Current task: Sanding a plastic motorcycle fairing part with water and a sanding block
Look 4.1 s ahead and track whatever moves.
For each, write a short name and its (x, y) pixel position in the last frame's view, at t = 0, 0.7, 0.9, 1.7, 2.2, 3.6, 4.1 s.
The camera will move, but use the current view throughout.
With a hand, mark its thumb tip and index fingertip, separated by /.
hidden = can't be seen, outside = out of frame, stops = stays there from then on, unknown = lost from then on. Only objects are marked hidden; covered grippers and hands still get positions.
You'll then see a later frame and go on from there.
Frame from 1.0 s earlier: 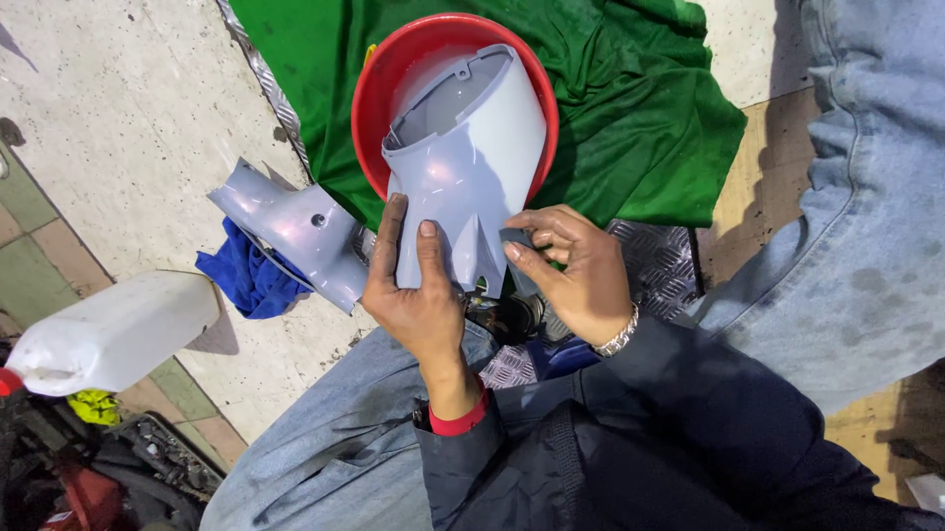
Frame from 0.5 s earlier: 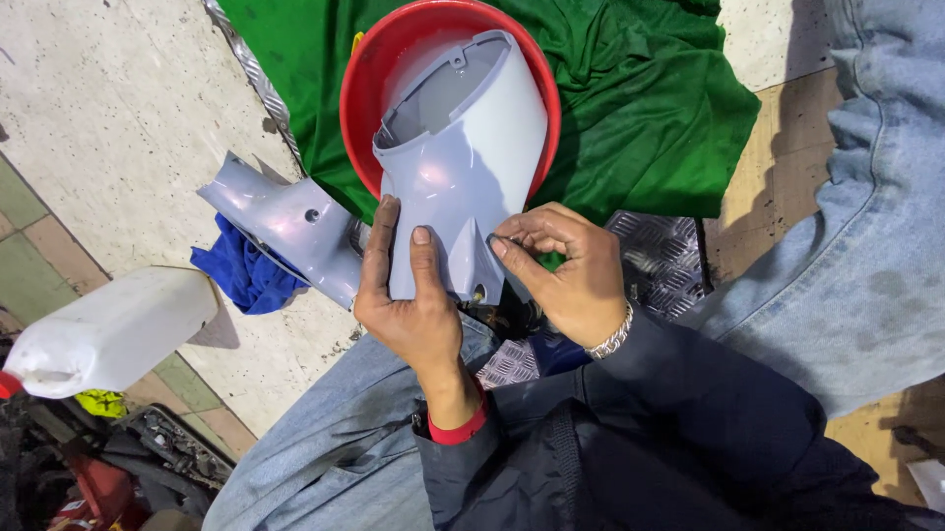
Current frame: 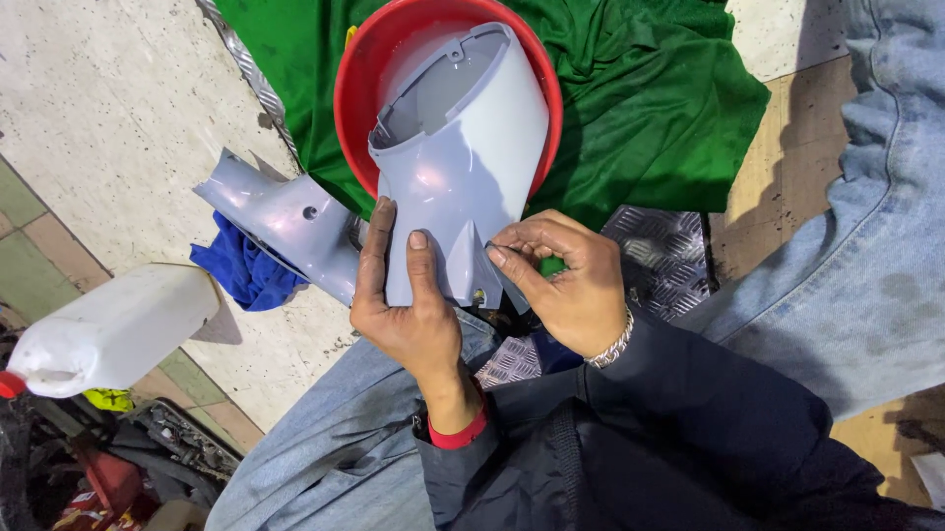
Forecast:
small dark piece of sandpaper: (493, 246) (487, 235) (478, 220) (481, 238) hidden (474, 211) hidden
right hand: (493, 248)/(493, 239) (488, 235)/(492, 235) (479, 220)/(482, 218) (490, 242)/(486, 240) (484, 226)/(483, 225) (475, 213)/(475, 213) (488, 235)/(487, 238)

